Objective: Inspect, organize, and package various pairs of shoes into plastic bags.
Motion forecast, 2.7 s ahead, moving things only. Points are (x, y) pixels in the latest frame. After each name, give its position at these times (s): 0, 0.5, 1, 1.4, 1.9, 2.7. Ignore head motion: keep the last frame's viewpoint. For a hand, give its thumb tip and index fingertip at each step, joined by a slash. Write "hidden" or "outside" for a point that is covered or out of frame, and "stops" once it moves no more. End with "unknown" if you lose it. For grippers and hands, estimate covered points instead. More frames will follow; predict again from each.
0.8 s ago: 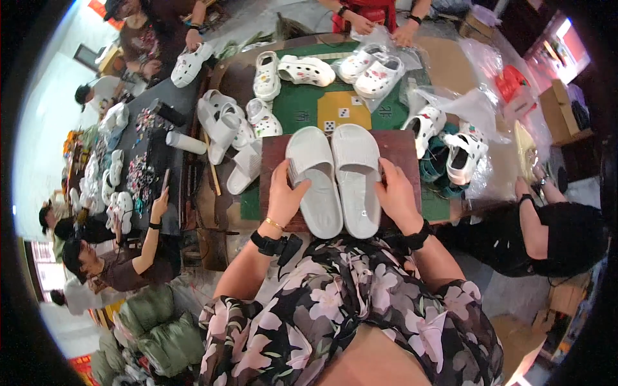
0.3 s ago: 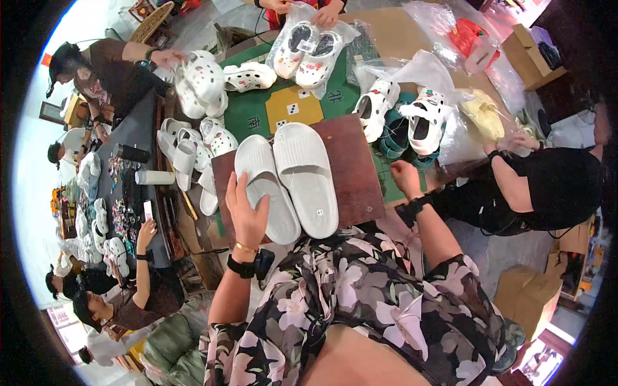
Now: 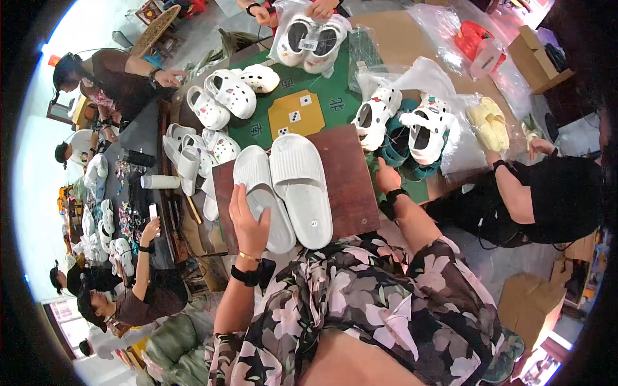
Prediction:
left hand: (265, 210)/(242, 185) (264, 211)/(242, 187) (262, 212)/(240, 189) (265, 209)/(244, 185) (260, 212)/(239, 192) (266, 227)/(271, 236)
right hand: (379, 173)/(380, 159) (379, 171)/(379, 168) (375, 170)/(376, 170) (385, 178)/(385, 177) (421, 169)/(419, 171) (305, 262)/(303, 259)

